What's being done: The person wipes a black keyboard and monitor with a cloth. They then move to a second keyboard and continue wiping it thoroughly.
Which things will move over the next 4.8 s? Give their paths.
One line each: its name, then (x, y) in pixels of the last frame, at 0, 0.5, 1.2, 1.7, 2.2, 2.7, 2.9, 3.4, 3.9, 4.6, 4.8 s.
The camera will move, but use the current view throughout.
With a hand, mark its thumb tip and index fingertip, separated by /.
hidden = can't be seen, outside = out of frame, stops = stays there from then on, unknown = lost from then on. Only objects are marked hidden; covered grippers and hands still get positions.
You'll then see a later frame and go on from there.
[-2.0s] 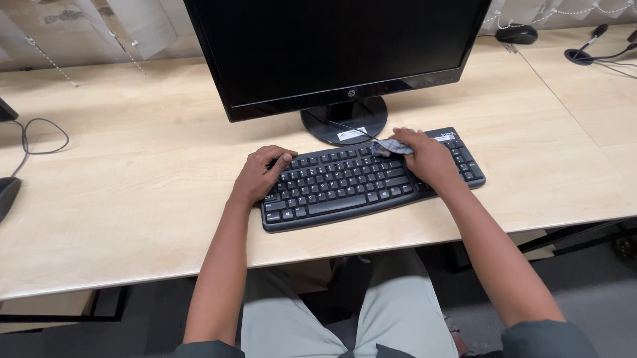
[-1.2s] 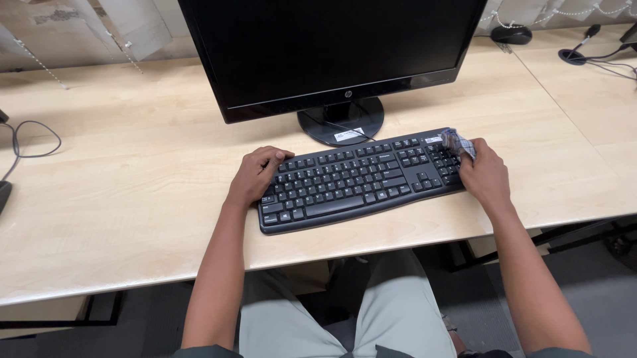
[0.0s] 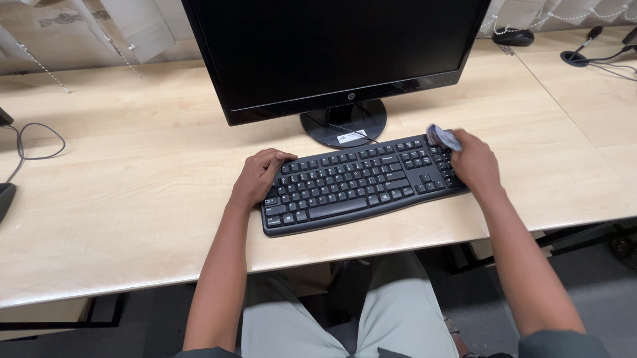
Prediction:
blue-grey checked cloth: (444, 138) (371, 190) (272, 202) (260, 181) (271, 227) (312, 198) (359, 152) (263, 173) (377, 149) (301, 201) (262, 221)
left hand: (283, 151)/(294, 162) (282, 153)/(293, 164) (232, 146)/(278, 145) (210, 145)/(265, 137) (221, 146)/(272, 140) (266, 153)/(288, 163) (265, 152)/(288, 161) (225, 147)/(274, 138) (239, 152)/(282, 150) stops
right hand: (460, 149)/(450, 133) (386, 205)/(370, 183) (289, 213)/(270, 195) (270, 194)/(257, 180) (291, 235)/(266, 225) (336, 208)/(310, 196) (373, 161)/(362, 145) (277, 181)/(260, 167) (387, 159)/(379, 144) (316, 218)/(299, 198) (280, 239)/(257, 217)

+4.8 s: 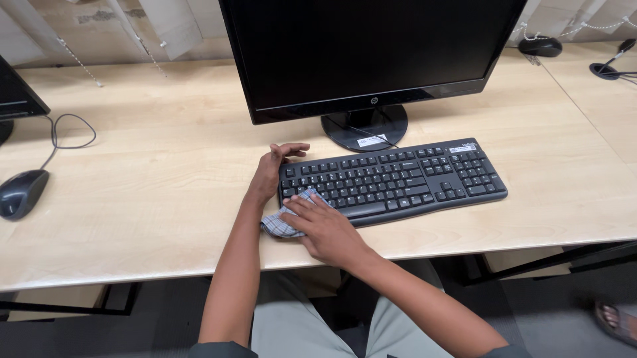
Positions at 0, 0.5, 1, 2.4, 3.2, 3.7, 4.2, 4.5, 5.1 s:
blue-grey checked cloth: (287, 218) (374, 196) (353, 167) (468, 156) (401, 161) (406, 158) (443, 143) (391, 151) (407, 166)
black keyboard: (389, 187) (391, 187) (391, 187) (391, 189) (378, 191) (376, 192) (377, 192) (379, 191) (371, 188)
left hand: (271, 145)/(307, 149) (322, 170)/(318, 161) (319, 165)/(320, 162) (325, 164)/(319, 162) (407, 205)/(380, 152) (407, 196)/(379, 153) (405, 193)/(377, 154) (404, 191)/(378, 155) (401, 233)/(384, 154)
right hand: (304, 237)/(283, 214) (379, 215)/(376, 189) (368, 171)/(354, 155) (471, 166)/(479, 152) (413, 169)/(410, 141) (417, 167)/(417, 137) (453, 149)/(450, 140) (401, 160)/(400, 147) (417, 173)/(413, 157)

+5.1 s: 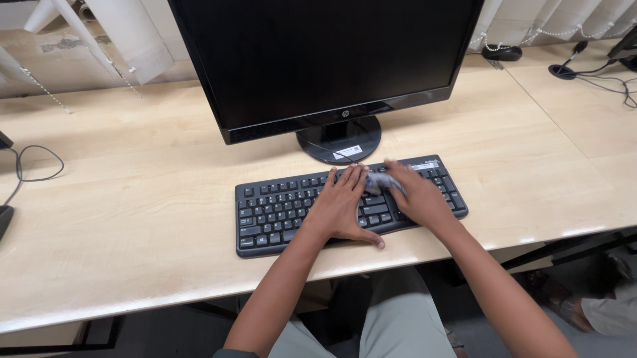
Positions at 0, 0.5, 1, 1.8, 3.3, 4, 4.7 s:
blue-grey checked cloth: (383, 182) (401, 209) (376, 165) (390, 195) (420, 169) (425, 162) (372, 225)
left hand: (379, 250)/(359, 171) (383, 247)/(356, 172) (382, 246)/(351, 173) (385, 236)/(352, 170) (386, 231)/(352, 169) (386, 232)/(353, 171) (376, 203)/(347, 168)
right hand: (393, 189)/(389, 173) (418, 223)/(403, 201) (390, 171)/(383, 153) (402, 208)/(385, 189) (434, 180)/(425, 163) (439, 169)/(432, 150) (384, 245)/(372, 225)

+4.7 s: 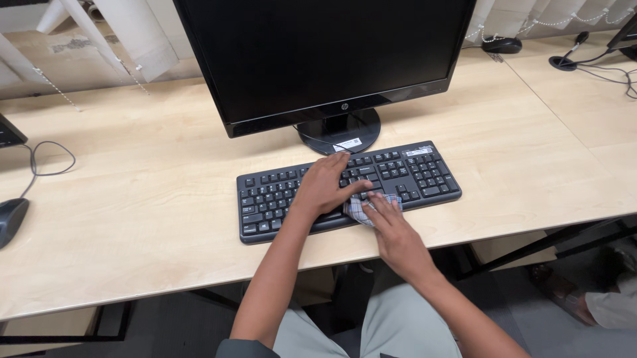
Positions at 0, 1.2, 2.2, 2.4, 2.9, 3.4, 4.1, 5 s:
blue-grey checked cloth: (368, 208) (320, 168) (272, 180) (290, 107) (275, 97) (243, 61) (244, 38) (345, 52)
left hand: (372, 186)/(344, 153) (234, 159)/(269, 159) (228, 154)/(247, 132) (230, 153)/(232, 122) (246, 147)/(229, 120) stops
right hand: (380, 227)/(368, 207) (333, 177)/(325, 161) (295, 184)/(279, 168) (309, 118)/(296, 98) (291, 113)/(257, 93) (257, 78)/(218, 58) (268, 66)/(231, 35) (345, 74)/(346, 41)

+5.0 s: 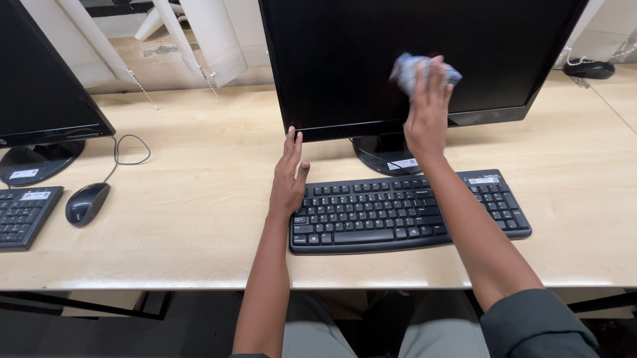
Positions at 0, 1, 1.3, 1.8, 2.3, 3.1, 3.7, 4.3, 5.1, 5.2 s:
blue-grey checked cloth: (420, 74) (406, 29) (312, 105) (441, 86) (409, 114) (410, 110) (413, 63) (346, 71) (334, 95) (336, 115)
right hand: (417, 95)/(422, 63) (390, 58)/(411, 27) (330, 126)/(295, 102) (421, 105)/(449, 75) (421, 128)/(399, 108) (418, 125)/(406, 101) (404, 89)/(411, 54) (354, 98)/(338, 67) (344, 118)/(317, 93) (344, 134)/(312, 118)

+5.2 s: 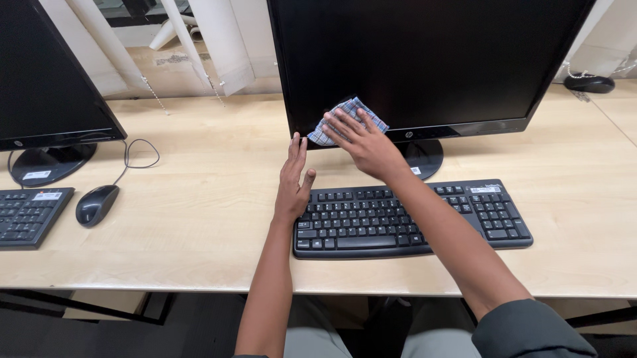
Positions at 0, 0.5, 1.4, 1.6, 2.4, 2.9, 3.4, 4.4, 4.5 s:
blue-grey checked cloth: (345, 121) (328, 125) (478, 106) (425, 119) (439, 127) (391, 167) (378, 165) (379, 136) (355, 153)
right hand: (352, 140)/(321, 124) (340, 142)/(307, 123) (459, 123)/(488, 96) (417, 146)/(432, 111) (433, 161)/(443, 127) (411, 176)/(393, 162) (395, 174)/(375, 161) (390, 155)/(383, 128) (376, 172)/(363, 150)

